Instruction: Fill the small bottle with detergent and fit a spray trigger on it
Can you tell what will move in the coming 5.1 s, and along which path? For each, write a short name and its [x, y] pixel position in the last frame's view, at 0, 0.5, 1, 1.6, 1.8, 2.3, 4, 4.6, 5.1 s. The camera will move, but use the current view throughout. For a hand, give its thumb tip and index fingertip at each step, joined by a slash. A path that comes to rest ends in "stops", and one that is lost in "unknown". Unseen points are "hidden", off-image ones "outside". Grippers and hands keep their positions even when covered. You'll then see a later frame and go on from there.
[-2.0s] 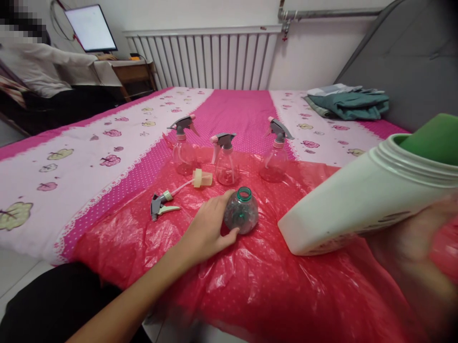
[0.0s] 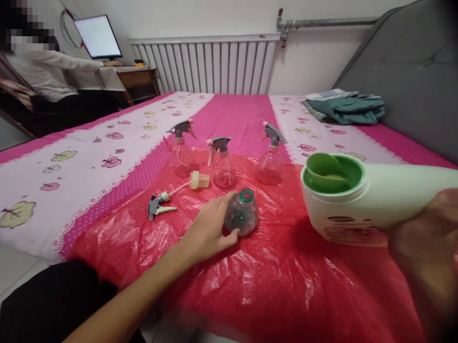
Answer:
pale green detergent bottle: hidden [379, 203] [377, 205] [366, 198] [361, 196] [361, 196] [365, 190] [371, 190] [373, 187]
small translucent green bottle: [242, 214] [243, 216] [245, 220] [246, 221] stops
left hand: [235, 229]/[239, 194] [235, 230]/[238, 195] [238, 235]/[241, 198] [240, 238]/[246, 200] [241, 240]/[247, 200] stops

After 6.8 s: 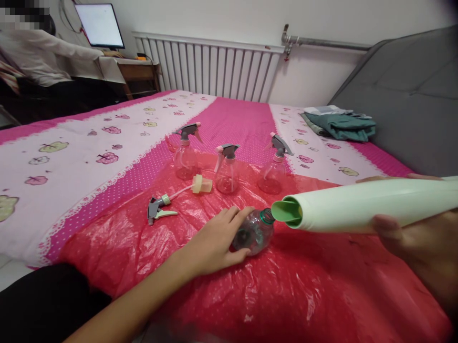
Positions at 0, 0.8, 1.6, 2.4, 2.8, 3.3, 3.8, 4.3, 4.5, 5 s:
right hand: [366, 216]/[381, 193] [370, 214]/[395, 173] [370, 212]/[389, 184] [368, 212]/[393, 174] [368, 211]/[390, 182] [368, 211]/[397, 178] [362, 206]/[381, 199] [365, 212]/[387, 204] [366, 212]/[390, 205] [369, 212]/[393, 205]

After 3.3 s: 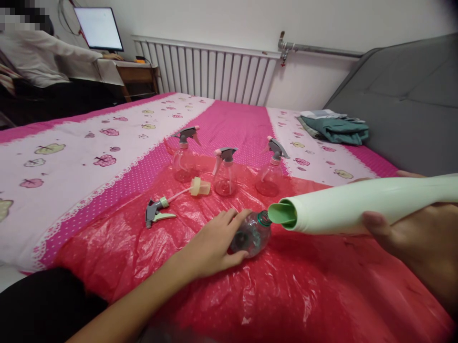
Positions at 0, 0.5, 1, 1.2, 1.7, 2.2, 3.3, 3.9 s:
right hand: [360, 213]/[387, 181] [355, 208]/[373, 201] [358, 214]/[379, 206] [359, 214]/[381, 207] [362, 214]/[384, 207] [360, 214]/[383, 204] [357, 211]/[387, 220] [358, 210]/[389, 219]

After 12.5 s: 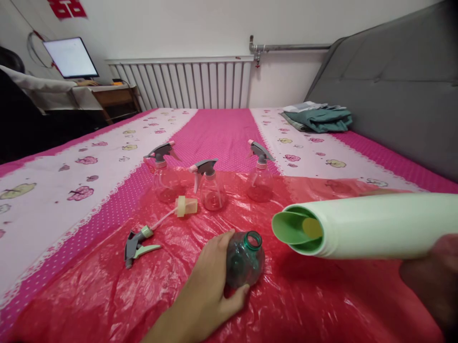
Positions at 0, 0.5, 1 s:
pale green detergent bottle: hidden [375, 222] [368, 213]

